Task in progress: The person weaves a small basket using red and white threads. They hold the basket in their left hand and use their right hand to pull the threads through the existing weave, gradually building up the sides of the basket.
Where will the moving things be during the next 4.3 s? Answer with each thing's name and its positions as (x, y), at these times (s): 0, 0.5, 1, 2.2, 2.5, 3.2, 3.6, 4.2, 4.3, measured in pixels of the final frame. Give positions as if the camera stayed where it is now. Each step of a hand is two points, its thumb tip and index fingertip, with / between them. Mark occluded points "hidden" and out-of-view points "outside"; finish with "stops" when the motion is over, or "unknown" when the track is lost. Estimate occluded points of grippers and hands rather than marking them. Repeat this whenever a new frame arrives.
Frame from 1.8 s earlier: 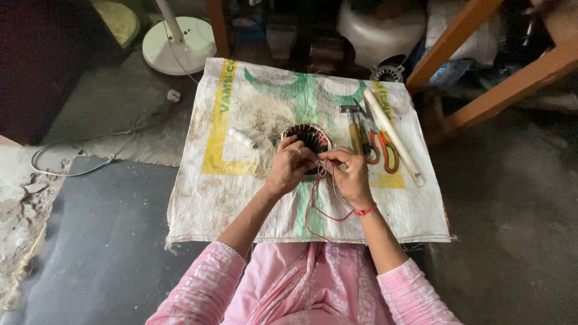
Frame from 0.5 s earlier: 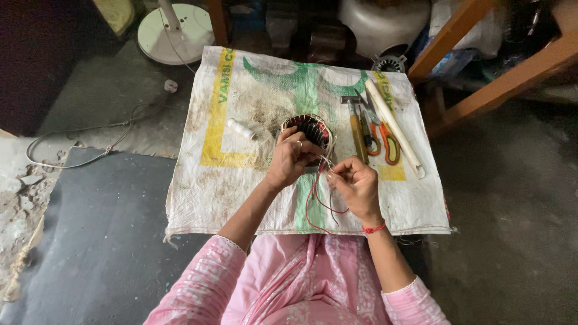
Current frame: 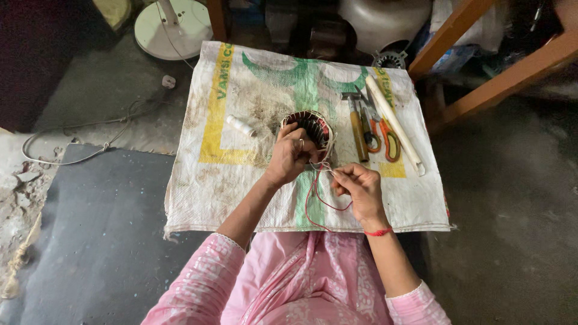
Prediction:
white thread strand: (328, 168) (323, 167) (321, 167) (332, 167) (330, 169) (341, 171) (343, 167) (358, 155) (359, 155)
right hand: (337, 174)/(335, 175) (322, 170)/(331, 170) (324, 168)/(333, 167) (341, 166)/(341, 161) (337, 169)/(333, 163) (357, 164)/(353, 151) (383, 165)/(377, 160) (394, 154)/(394, 164) (378, 167)/(386, 159)

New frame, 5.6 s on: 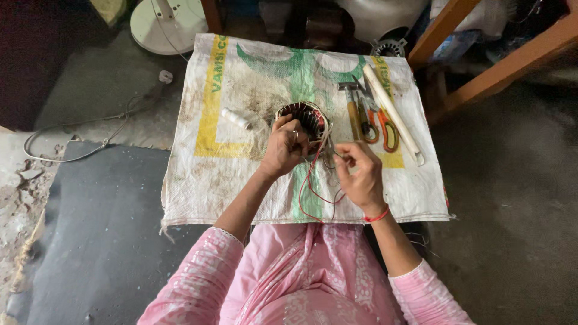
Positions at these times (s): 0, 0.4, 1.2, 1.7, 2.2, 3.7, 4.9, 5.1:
white thread strand: (332, 153) (313, 161) (313, 162) (337, 155) (366, 164) (325, 136) (336, 171) (336, 172)
left hand: (302, 150)/(302, 153) (302, 151)/(302, 153) (299, 152)/(303, 154) (305, 147)/(310, 139) (312, 146)/(313, 125) (313, 146)/(313, 129) (312, 152)/(315, 148) (315, 148)/(312, 145)
right hand: (340, 159)/(339, 149) (323, 166)/(316, 153) (328, 169)/(321, 158) (352, 166)/(353, 166) (425, 164)/(426, 168) (331, 129)/(330, 136) (325, 139)/(323, 136) (325, 137)/(321, 132)

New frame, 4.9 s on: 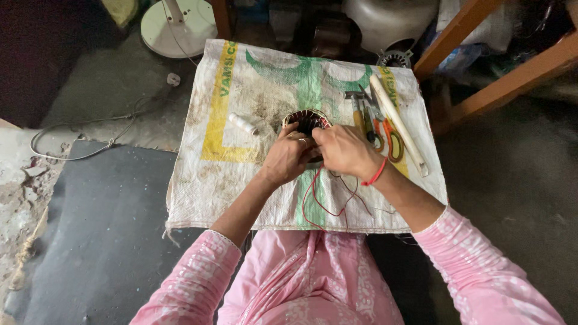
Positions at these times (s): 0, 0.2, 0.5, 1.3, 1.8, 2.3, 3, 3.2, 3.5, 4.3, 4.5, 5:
white thread strand: (336, 176) (336, 176) (336, 176) (315, 148) (321, 143) (320, 151) (321, 144) (322, 145) (327, 140) (343, 126) (355, 115) (380, 135)
left hand: (313, 156)/(316, 152) (317, 152)/(313, 149) (314, 151)/(314, 149) (305, 148)/(310, 142) (302, 147)/(308, 142) (306, 149)/(310, 140) (304, 149)/(309, 141) (312, 149)/(311, 141) (317, 147)/(311, 139) (312, 143)/(311, 138) stops
right hand: (326, 143)/(325, 141) (326, 141)/(323, 136) (328, 146)/(326, 142) (317, 155)/(324, 155) (326, 141)/(335, 140) (319, 153)/(328, 157) (324, 144)/(340, 147) (327, 144)/(344, 145) (327, 140)/(339, 143) (349, 96)/(351, 103) (373, 90)/(373, 95) (386, 124)/(390, 118)

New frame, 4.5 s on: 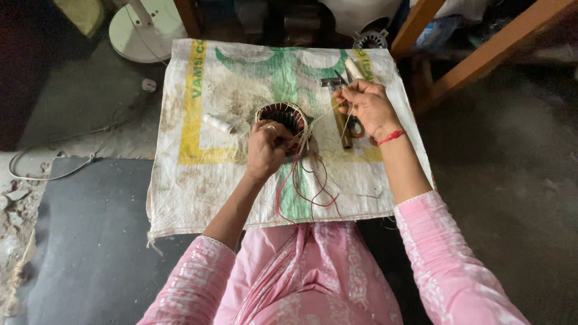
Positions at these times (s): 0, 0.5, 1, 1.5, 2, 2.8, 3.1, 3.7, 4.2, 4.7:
white thread strand: (328, 112) (356, 127) (369, 196) (383, 172) (446, 157) (321, 148) (299, 150) (299, 163) (314, 155) (312, 156)
right hand: (342, 86)/(343, 91) (361, 116)/(364, 110) (380, 208)/(378, 196) (385, 166)/(386, 164) (458, 113)/(457, 117) (323, 137)/(322, 143) (301, 156)/(302, 150) (304, 165)/(306, 164) (321, 151)/(322, 150) (315, 155)/(317, 159)

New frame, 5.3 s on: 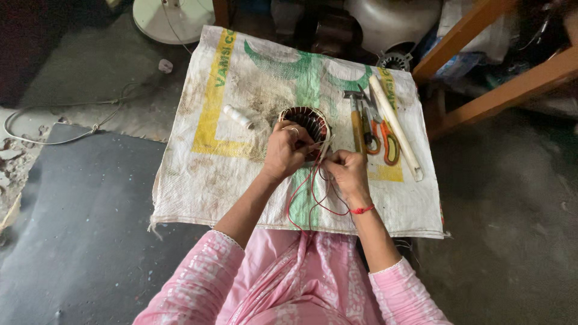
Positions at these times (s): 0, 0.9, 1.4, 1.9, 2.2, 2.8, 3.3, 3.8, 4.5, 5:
white thread strand: (321, 163) (326, 162) (316, 129) (311, 132) (314, 135) (320, 137) (341, 153) (327, 163) stops
right hand: (325, 163)/(326, 165) (335, 163)/(334, 166) (317, 124)/(322, 123) (316, 129)/(323, 124) (315, 132)/(323, 127) (322, 135)/(323, 134) (348, 153)/(351, 152) (332, 167)/(333, 166) (329, 168)/(333, 170) (324, 165)/(330, 170)

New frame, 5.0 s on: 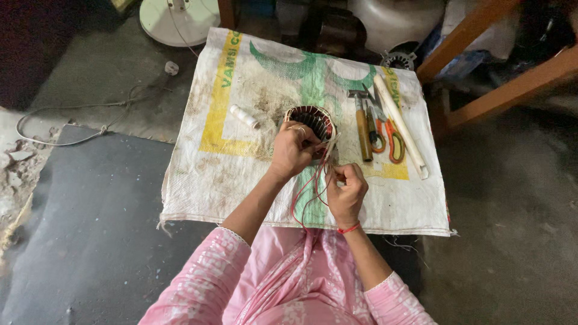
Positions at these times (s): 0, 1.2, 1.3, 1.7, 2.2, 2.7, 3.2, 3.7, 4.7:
white thread strand: (331, 167) (331, 166) (331, 165) (332, 160) (331, 158) (331, 156) (329, 156) (328, 155) (309, 138)
left hand: (321, 148)/(315, 143) (321, 147)/(316, 143) (322, 148)/(316, 144) (322, 148)/(316, 144) (322, 147)/(316, 143) (322, 147)/(315, 143) (320, 146)/(314, 144) (320, 147)/(313, 144) (308, 147)/(309, 141)
right hand: (331, 168)/(337, 173) (330, 167)/(334, 171) (331, 165)/(334, 171) (331, 160)/(332, 165) (329, 159)/(332, 158) (324, 158)/(327, 157) (325, 157)/(330, 159) (324, 155)/(331, 156) (314, 133)/(305, 132)

